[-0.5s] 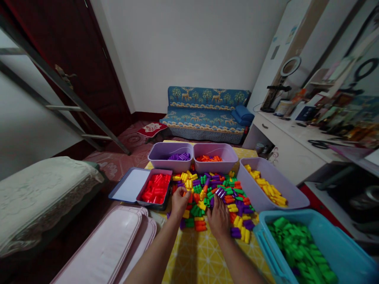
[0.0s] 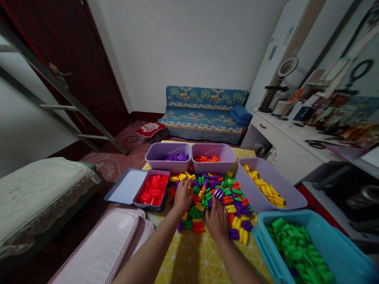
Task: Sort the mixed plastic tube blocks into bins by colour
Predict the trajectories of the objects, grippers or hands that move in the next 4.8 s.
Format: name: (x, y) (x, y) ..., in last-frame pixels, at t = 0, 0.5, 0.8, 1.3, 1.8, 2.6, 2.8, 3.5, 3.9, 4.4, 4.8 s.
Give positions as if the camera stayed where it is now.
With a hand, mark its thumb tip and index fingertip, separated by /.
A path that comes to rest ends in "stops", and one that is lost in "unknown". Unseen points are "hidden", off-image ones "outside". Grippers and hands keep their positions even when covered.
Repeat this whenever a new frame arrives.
orange tube block: (203, 190) (203, 190) (201, 189) (193, 189) (188, 193) (198, 162) (198, 161) hidden hidden hidden hidden
left hand: (191, 188)/(193, 179) (196, 194)/(196, 187) (203, 190)/(202, 185) (194, 182)/(195, 184) (193, 185)/(190, 187) (197, 162)/(196, 159) (198, 163)/(196, 161) (191, 197)/(191, 189) (200, 231)/(192, 210) (196, 194)/(196, 185) (201, 215)/(193, 196)

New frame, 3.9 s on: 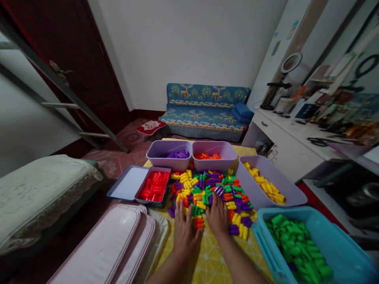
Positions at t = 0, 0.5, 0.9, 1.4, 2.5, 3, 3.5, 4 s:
left hand: (200, 227)/(193, 206) (196, 191)/(197, 182) (201, 212)/(194, 192) (198, 203)/(197, 190) stops
right hand: (210, 206)/(214, 193) (210, 206)/(214, 192) (210, 206)/(214, 193) (214, 206)/(214, 192) (213, 199)/(210, 194) (216, 204)/(215, 197) (216, 203)/(214, 199) (217, 195)/(212, 188)

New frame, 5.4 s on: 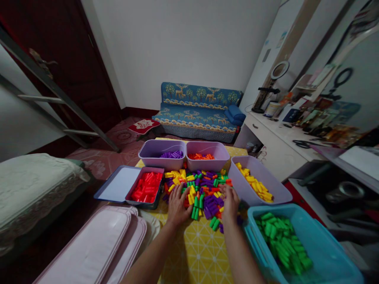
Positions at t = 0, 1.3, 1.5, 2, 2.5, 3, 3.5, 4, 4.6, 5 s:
yellow tube block: hidden hidden hidden hidden (201, 198) (230, 175) (245, 172) hidden hidden hidden
right hand: (229, 187)/(225, 186) (199, 187)/(194, 182) (198, 189)/(194, 184) (208, 202)/(201, 199) (201, 202)/(196, 193) (230, 175)/(232, 176) (241, 176)/(244, 177) (229, 174)/(228, 171) (200, 182)/(204, 177) (196, 184)/(199, 185)

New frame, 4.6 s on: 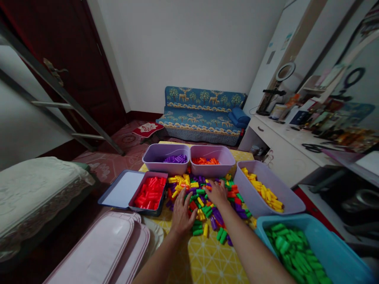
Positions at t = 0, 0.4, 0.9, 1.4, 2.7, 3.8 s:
right hand: (205, 187)/(208, 182) (201, 190)/(203, 191) (218, 187)/(221, 184) (219, 210)/(226, 200) (233, 227)/(239, 218) (216, 205)/(214, 199)

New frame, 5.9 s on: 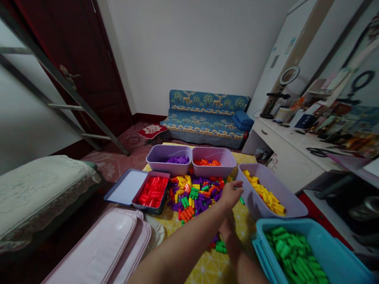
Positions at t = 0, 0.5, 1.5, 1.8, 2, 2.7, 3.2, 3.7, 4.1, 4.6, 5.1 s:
orange tube block: hidden (190, 190) (191, 179) (196, 168) (198, 163) hidden hidden hidden hidden hidden hidden
yellow tube block: hidden hidden hidden hidden hidden hidden hidden (188, 191) (186, 191) (196, 187) (200, 194)
left hand: (242, 191)/(243, 185) (183, 195)/(192, 186) (192, 180)/(189, 181) (198, 170)/(195, 169) (200, 165)/(197, 163) (185, 195)/(185, 186) (183, 196)/(185, 189) (190, 200)/(188, 189) (192, 197)/(188, 187) (199, 189)/(197, 184) (199, 196)/(198, 192)

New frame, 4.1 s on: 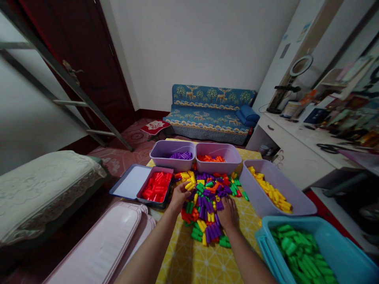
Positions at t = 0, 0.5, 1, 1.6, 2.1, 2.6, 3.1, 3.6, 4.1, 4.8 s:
yellow tube block: (190, 186) (200, 183) (204, 190) (202, 188) (202, 188) (202, 188) (202, 188) (202, 188) (202, 188) hidden
red tube block: hidden hidden hidden hidden hidden hidden (189, 198) (179, 185) (162, 179) hidden
left hand: (195, 192)/(191, 183) (203, 185)/(201, 180) (203, 192)/(202, 188) (187, 202)/(183, 192) (193, 192)/(196, 185) (192, 223)/(195, 203) (188, 211)/(193, 199) (180, 188)/(177, 184) (158, 184)/(159, 177) (212, 202)/(213, 188)

